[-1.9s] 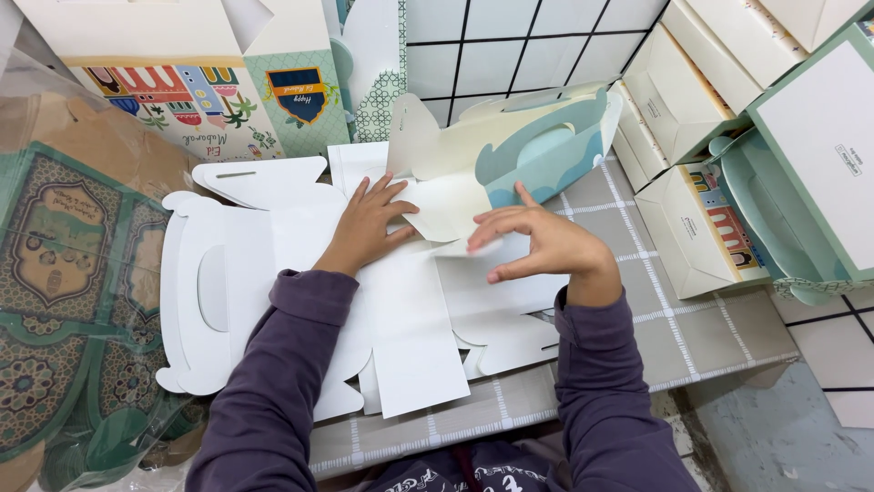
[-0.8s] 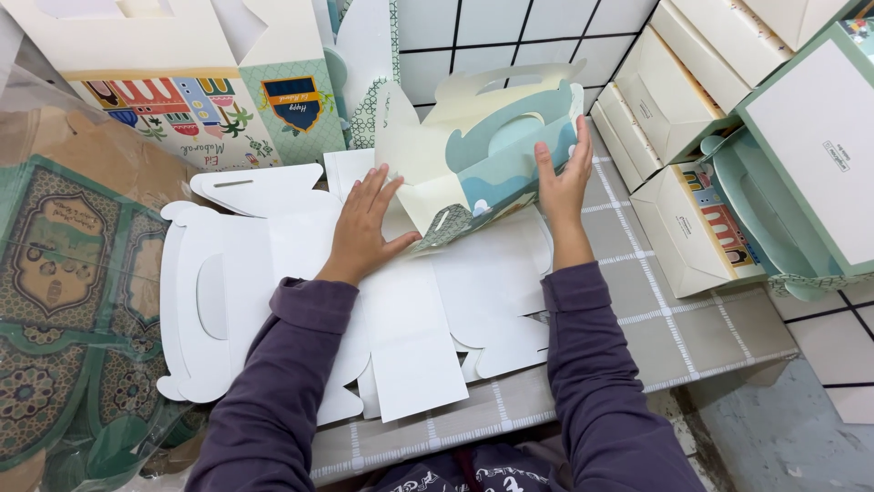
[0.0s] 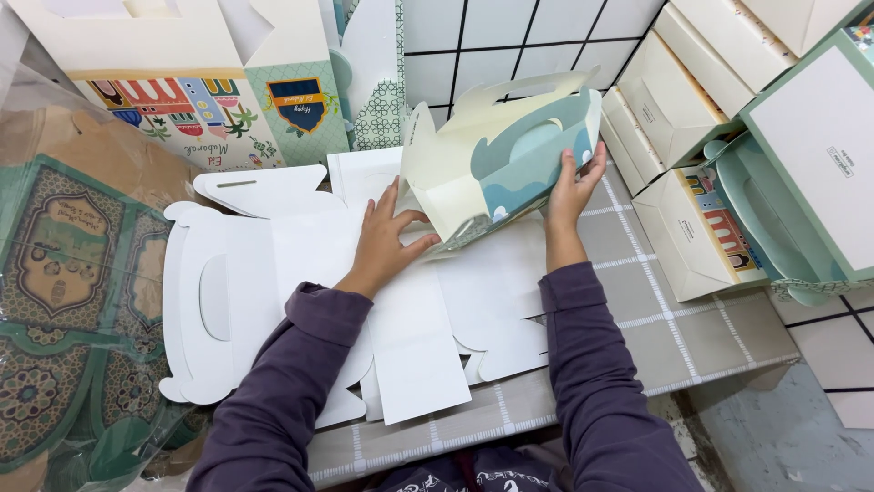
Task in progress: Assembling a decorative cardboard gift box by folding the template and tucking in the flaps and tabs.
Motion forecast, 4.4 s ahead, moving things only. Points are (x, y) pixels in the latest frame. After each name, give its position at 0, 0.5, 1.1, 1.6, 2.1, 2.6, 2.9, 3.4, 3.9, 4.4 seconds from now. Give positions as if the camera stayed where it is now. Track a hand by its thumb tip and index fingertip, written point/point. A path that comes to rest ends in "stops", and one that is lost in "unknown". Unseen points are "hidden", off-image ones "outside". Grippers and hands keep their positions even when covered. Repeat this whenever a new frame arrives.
teal patterned cardboard gift box: (496, 164) (490, 161) (502, 148) (463, 162) (447, 166) (455, 171) (455, 172) (460, 168) (439, 164) (440, 161)
left hand: (442, 237)/(427, 225) (430, 223)/(409, 216) (457, 258)/(452, 202) (466, 255)/(399, 218) (455, 254)/(386, 204) (452, 247)/(390, 201) (452, 246)/(390, 197) (441, 245)/(390, 184) (434, 230)/(366, 180) (394, 211)/(371, 178)
right hand: (566, 152)/(603, 144) (556, 153)/(591, 140) (574, 142)/(575, 140) (523, 151)/(525, 146) (506, 189)/(495, 160) (508, 230)/(492, 215) (498, 236)/(494, 218) (513, 236)/(498, 219) (457, 220)/(469, 200) (471, 197)/(494, 180)

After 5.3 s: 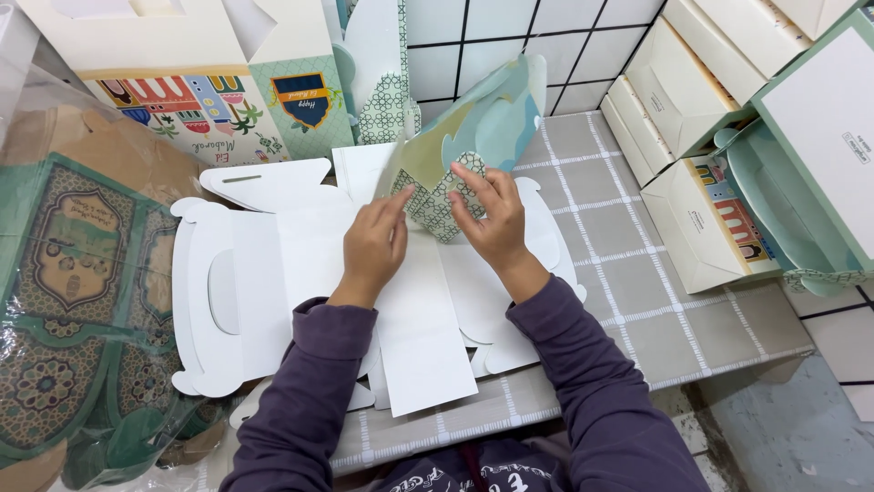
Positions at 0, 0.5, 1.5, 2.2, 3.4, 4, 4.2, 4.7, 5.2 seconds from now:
teal patterned cardboard gift box: (462, 153) (468, 150) (474, 147) (480, 142) (479, 146) (478, 142) (476, 142) (471, 141) (456, 140)
left hand: (399, 212)/(413, 185) (401, 204)/(429, 177) (408, 205)/(429, 181) (381, 187)/(384, 178) (414, 197)/(390, 138) (413, 191)/(411, 126) (415, 203)/(422, 126) (412, 186)/(401, 117) (421, 152)/(367, 123)
right hand: (456, 194)/(456, 165) (451, 195)/(463, 190) (456, 191)/(472, 181) (454, 192)/(460, 182) (448, 193)/(452, 180) (448, 194)/(449, 165) stops

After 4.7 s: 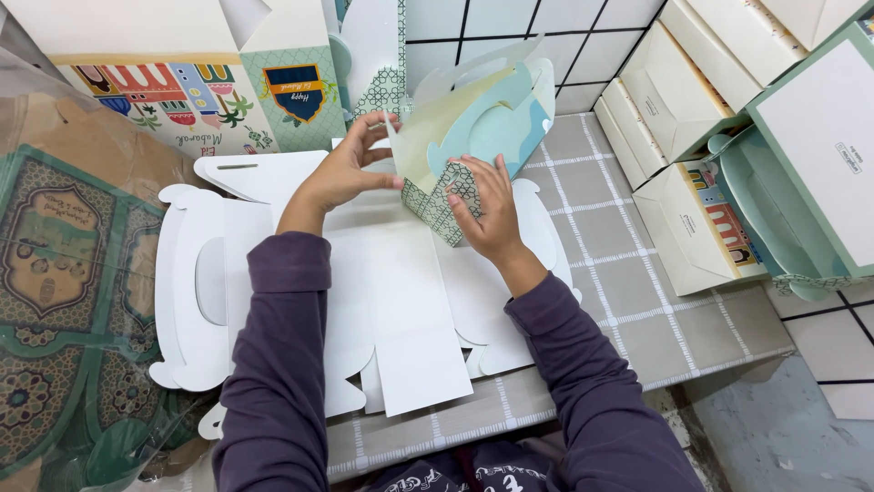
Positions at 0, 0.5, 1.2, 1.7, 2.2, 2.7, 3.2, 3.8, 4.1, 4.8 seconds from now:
teal patterned cardboard gift box: (471, 142) (456, 141) (475, 147) (486, 152) (497, 167) (477, 181) (469, 186) (460, 196) (458, 195) (399, 194)
left hand: (410, 187)/(399, 116) (419, 152)/(363, 121) (426, 187)/(406, 141) (469, 233)/(402, 147) (459, 246)/(412, 151) (423, 251)/(377, 142) (430, 266)/(380, 161) (398, 261)/(345, 168) (406, 265)/(338, 162) (303, 222)/(309, 181)
right hand: (451, 195)/(450, 175) (448, 196)/(446, 171) (454, 190)/(456, 180) (445, 203)/(447, 182) (487, 180)/(491, 144) (502, 164)/(523, 122) (500, 175)/(505, 131) (582, 156)/(599, 112) (588, 140)/(559, 117) (522, 170)/(523, 123)

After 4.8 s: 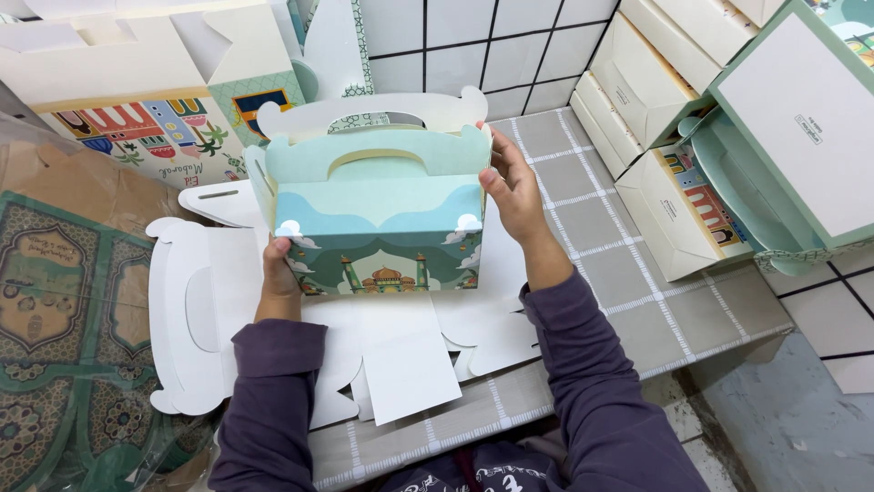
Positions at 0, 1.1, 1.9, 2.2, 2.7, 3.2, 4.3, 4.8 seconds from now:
teal patterned cardboard gift box: (376, 205) (371, 204) (374, 216) (373, 231) (375, 248) (381, 255) (437, 204) (427, 206)
left hand: (288, 240)/(293, 200) (278, 249)/(306, 210) (281, 243)/(307, 199) (259, 239)/(296, 200) (259, 241)/(304, 199) (267, 247)/(306, 210) (410, 289)/(322, 198) (394, 293)/(314, 188)
right hand: (481, 171)/(482, 125) (468, 235)/(470, 163) (478, 201)/(476, 144) (500, 197)/(488, 149) (475, 244)/(469, 178) (489, 252)/(495, 230) (536, 134)/(532, 110) (521, 139)/(521, 111)

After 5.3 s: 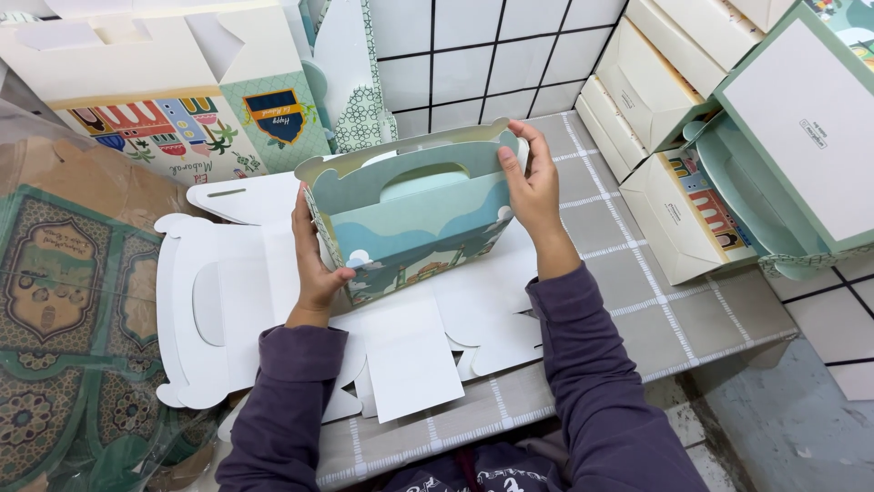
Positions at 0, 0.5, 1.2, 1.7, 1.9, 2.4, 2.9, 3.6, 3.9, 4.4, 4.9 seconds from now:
teal patterned cardboard gift box: (412, 215) (409, 214) (411, 221) (435, 233) (435, 257) (433, 268) stops
left hand: (355, 283)/(296, 184) (346, 284)/(290, 185) (344, 290)/(300, 184) (396, 339)/(399, 260) (404, 362)/(427, 283) (424, 351)/(441, 280) (442, 334)/(432, 288) (432, 329)/(417, 291) (444, 325)/(423, 292) stops
right hand: (506, 146)/(514, 121) (503, 169)/(512, 115) (523, 145)/(511, 135) (470, 175)/(494, 118) (463, 195)/(454, 141) (456, 219)/(427, 171) (473, 216)/(439, 209) (456, 247)/(424, 223) (462, 238)/(447, 226) (454, 221)/(436, 230) (456, 209)/(452, 230)

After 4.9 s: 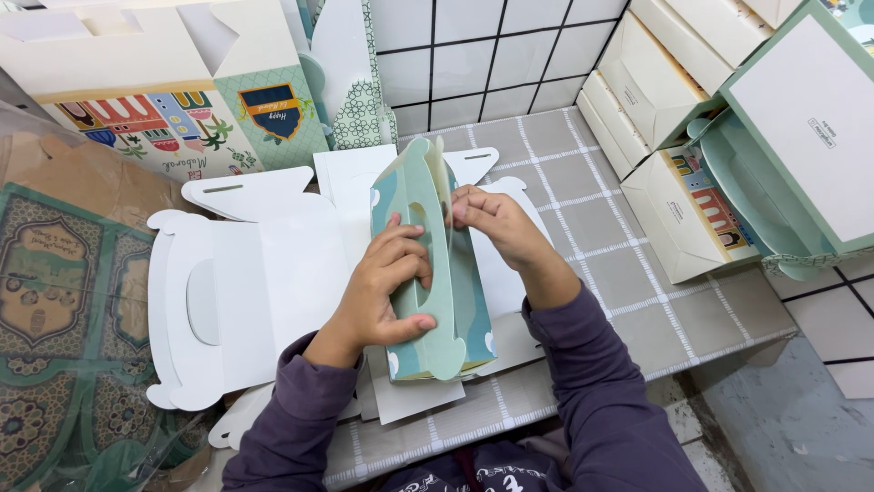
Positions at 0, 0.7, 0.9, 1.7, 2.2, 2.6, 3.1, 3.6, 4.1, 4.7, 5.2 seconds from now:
teal patterned cardboard gift box: (432, 267) (434, 268) (434, 268) (434, 268) (436, 269) (436, 269) (436, 266) (464, 238) (463, 238) (459, 248) (460, 252)
left hand: (443, 325)/(424, 289) (450, 314)/(430, 271) (451, 311)/(436, 274) (442, 304)/(440, 229) (442, 304)/(443, 234) (447, 300)/(442, 229) (449, 301)/(447, 232) (398, 313)/(420, 230) (427, 272)/(416, 227) (368, 242)/(358, 194) (370, 240)/(362, 211)
right hand: (456, 205)/(452, 226) (450, 221)/(443, 234) (438, 238)/(440, 239) (437, 254)/(439, 198) (439, 228)/(438, 217) (437, 224)/(430, 208) (432, 225)/(428, 208) (472, 177)/(474, 162) (489, 173)/(499, 180) (467, 200)/(479, 191) (462, 210)/(475, 202)

